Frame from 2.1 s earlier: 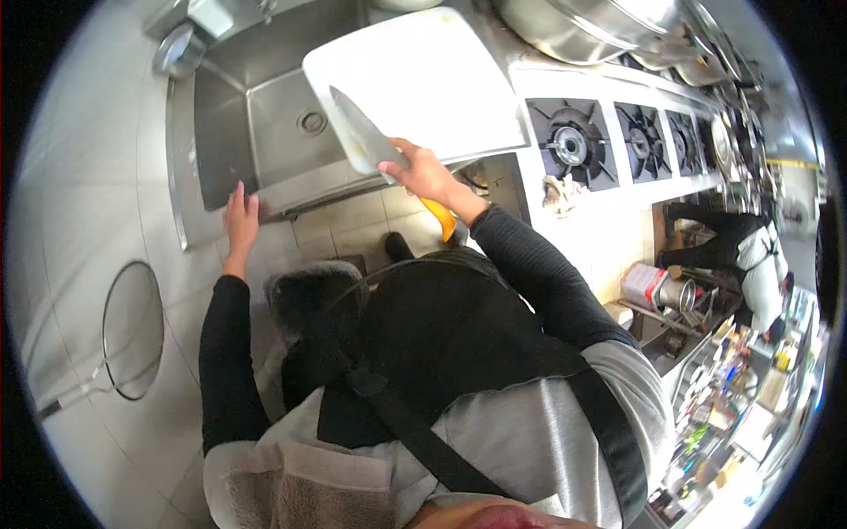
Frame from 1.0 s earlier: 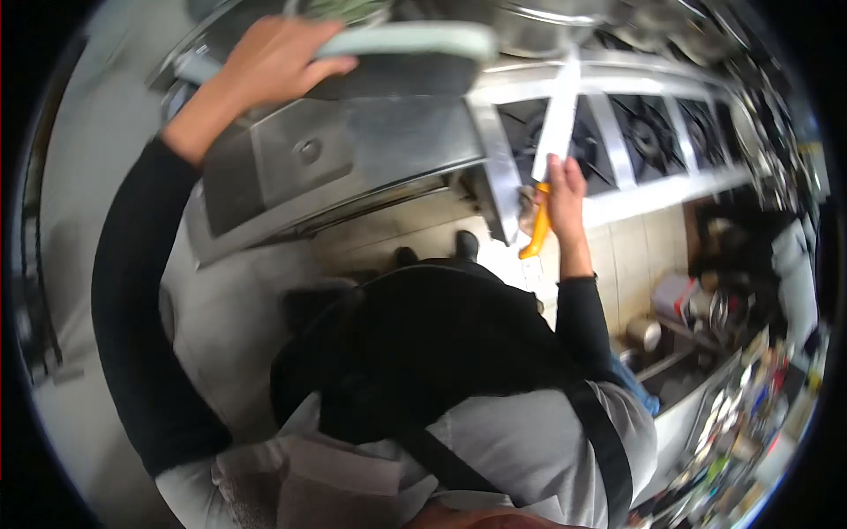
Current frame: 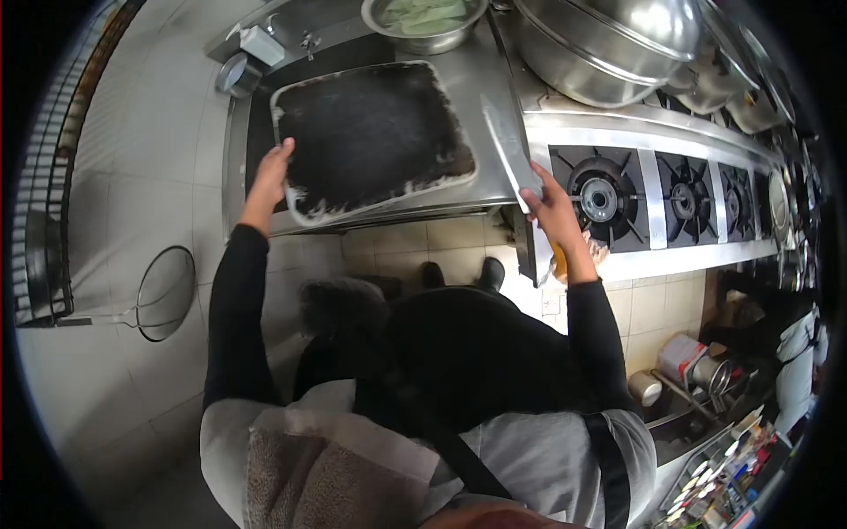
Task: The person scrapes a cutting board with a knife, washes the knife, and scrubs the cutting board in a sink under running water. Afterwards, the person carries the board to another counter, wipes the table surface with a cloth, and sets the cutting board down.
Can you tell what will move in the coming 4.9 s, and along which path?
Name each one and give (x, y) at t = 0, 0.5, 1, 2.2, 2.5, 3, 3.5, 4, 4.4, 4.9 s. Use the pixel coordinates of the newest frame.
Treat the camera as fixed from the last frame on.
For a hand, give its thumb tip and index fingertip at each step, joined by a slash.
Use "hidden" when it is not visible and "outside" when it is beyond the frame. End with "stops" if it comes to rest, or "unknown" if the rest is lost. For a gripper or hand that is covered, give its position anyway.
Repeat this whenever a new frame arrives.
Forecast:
white cutting board with blackened underside: (371, 139) (405, 133) stops
orange-handled knife: (525, 183) (419, 164) (448, 134) (398, 155) (400, 144) (392, 148) (426, 115) (375, 138) (394, 126) (387, 122)
left hand: (289, 139)/(298, 144) (334, 155)/(333, 156) (349, 212)/(327, 187) (342, 204)/(335, 191) (345, 206)/(337, 189) stops
right hand: (523, 194)/(532, 167) (424, 172)/(429, 143) (442, 143)/(459, 122) (398, 164)/(402, 137) (399, 156)/(406, 130) (394, 149)/(399, 126) (414, 118)/(427, 97) (377, 142)/(382, 117) (381, 131)/(388, 107) (377, 122)/(387, 103)

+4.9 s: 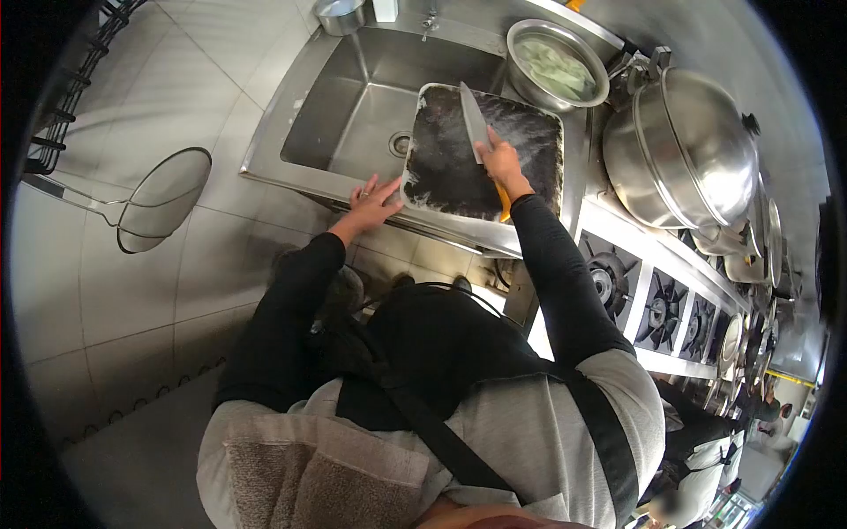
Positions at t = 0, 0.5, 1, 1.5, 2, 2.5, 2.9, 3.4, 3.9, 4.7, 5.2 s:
orange-handled knife: (482, 147) (508, 201) (544, 239) (513, 263) (472, 244) (495, 257) (512, 286) (513, 261) (528, 290) (507, 274) (540, 279)
right hand: (476, 143)/(488, 130) (503, 207)/(521, 186) (530, 237)/(552, 226) (507, 270)/(530, 253) (467, 251)/(488, 230) (488, 266)/(507, 248) (505, 287)/(527, 272) (506, 264)/(529, 255) (528, 290)/(552, 278) (509, 293)/(522, 262) (529, 303)/(549, 274)

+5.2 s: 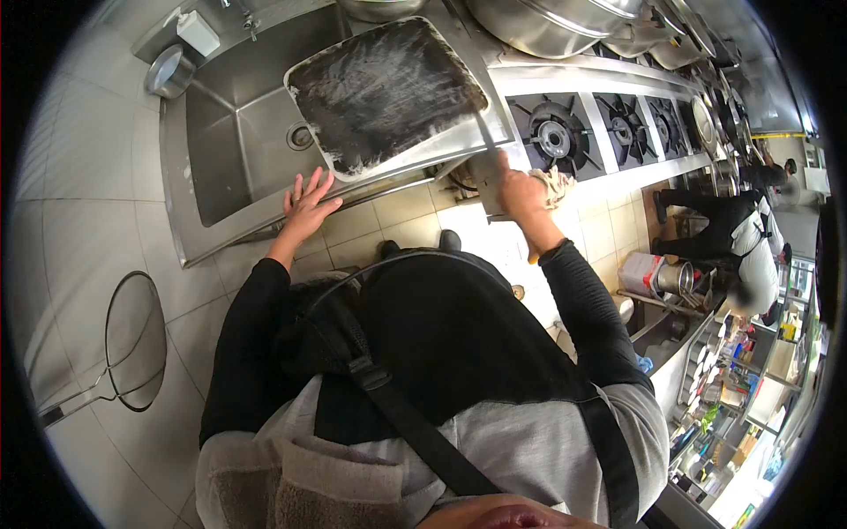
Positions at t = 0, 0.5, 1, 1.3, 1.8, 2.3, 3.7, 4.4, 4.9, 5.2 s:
orange-handled knife: (498, 159) (484, 138) (407, 166) (484, 140) (447, 138) (479, 113) (455, 81) (440, 74) (442, 64) (413, 66)
right hand: (502, 186)/(502, 150) (478, 133)/(489, 122) (414, 169)/(416, 150) (477, 132)/(488, 117) (452, 137)/(455, 118) (478, 114)/(480, 100) (449, 76)/(452, 65) (442, 70)/(445, 57) (450, 71)/(442, 53) (437, 73)/(411, 57)

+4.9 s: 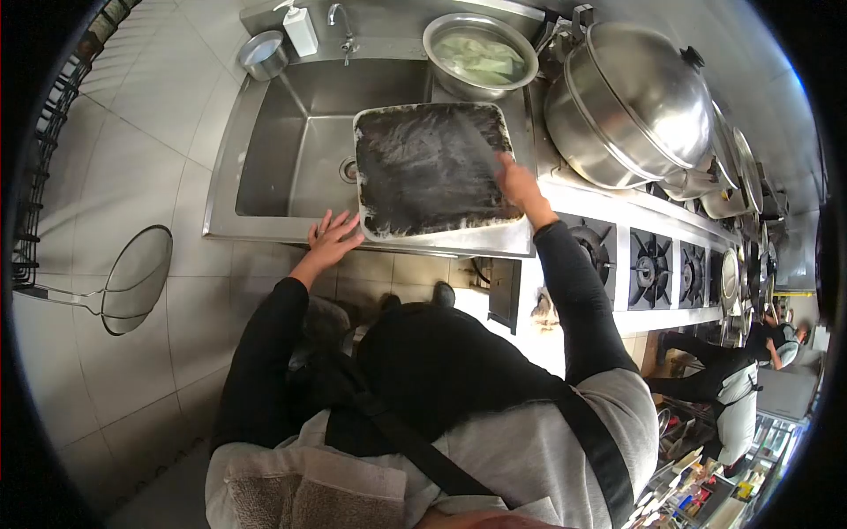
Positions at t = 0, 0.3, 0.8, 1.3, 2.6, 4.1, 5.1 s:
orange-handled knife: (496, 164) (470, 157) (461, 137) (407, 153) (434, 190) (383, 199) (362, 248)
right hand: (501, 173)/(501, 153) (488, 172)/(471, 148) (467, 156)/(456, 131) (424, 162)/(408, 143) (443, 186)/(446, 173) (386, 202)/(389, 179) (368, 256)/(379, 232)

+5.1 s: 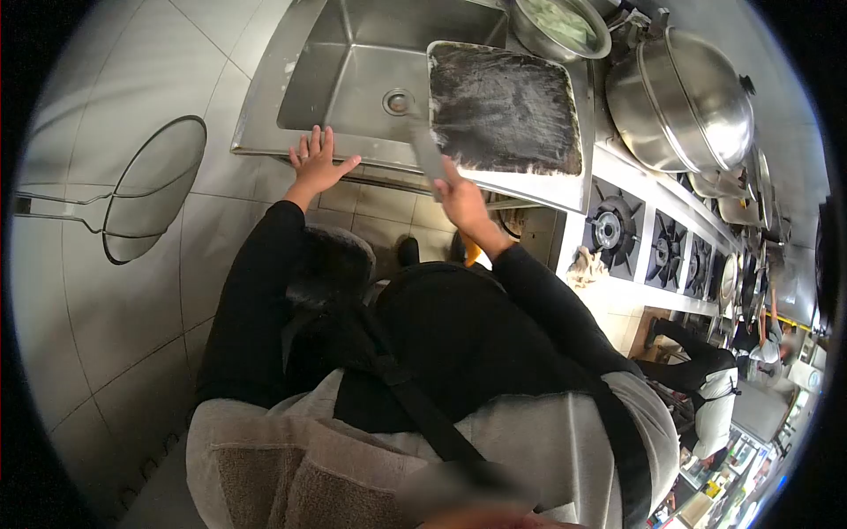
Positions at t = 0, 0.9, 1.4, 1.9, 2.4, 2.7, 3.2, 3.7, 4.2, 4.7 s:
orange-handled knife: (435, 175) (490, 152) (479, 163) (513, 206) (536, 147) (535, 148) (535, 149) (554, 102) (524, 23) outside
right hand: (444, 183)/(455, 161) (487, 153)/(498, 140) (474, 172)/(492, 151) (507, 215)/(519, 189) (530, 154)/(542, 137) (531, 155)/(543, 137) (533, 153)/(545, 140) (558, 119)/(556, 106) (537, 34)/(528, 31) outside

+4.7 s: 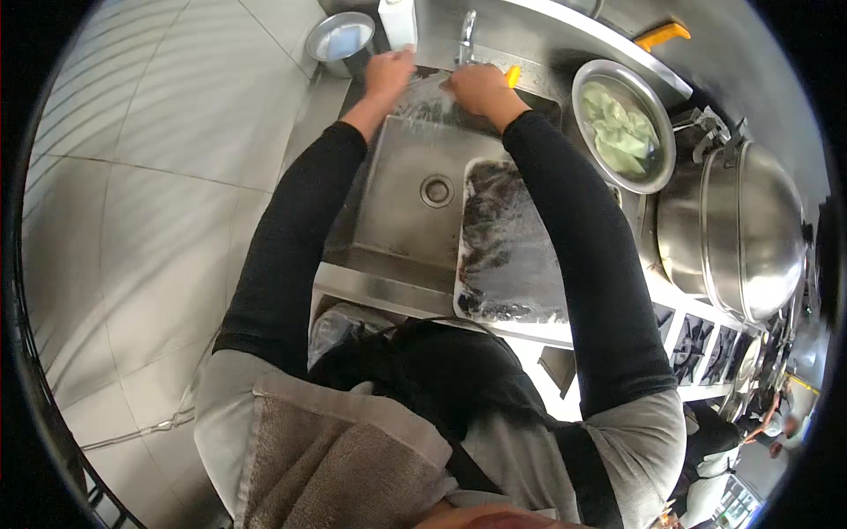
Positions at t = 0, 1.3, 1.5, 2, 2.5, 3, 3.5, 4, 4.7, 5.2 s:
orange-handled knife: (450, 87) (461, 117) (463, 137) (453, 127) (444, 82) (444, 86) (453, 90) (433, 94) (452, 99) (447, 102)
blue sponge: (343, 42) (463, 99) (406, 84) (393, 93) (349, 69) hidden hidden hidden hidden hidden
left hand: (413, 48)/(410, 68) (449, 115)/(453, 106) (400, 94)/(400, 89) (384, 103)/(391, 96) (336, 50)/(340, 34) (449, 87)/(463, 97) (471, 91)/(472, 95) (456, 90)/(460, 94) (464, 94)/(465, 97) (453, 86)/(463, 89)
right hand: (464, 95)/(458, 93) (472, 117)/(468, 128) (478, 138)/(474, 148) (479, 150)/(458, 129) (465, 88)/(461, 85) (468, 104)/(474, 89) (476, 118)/(490, 106) (458, 120)/(471, 104) (471, 122)/(484, 112) (466, 123)/(480, 114)

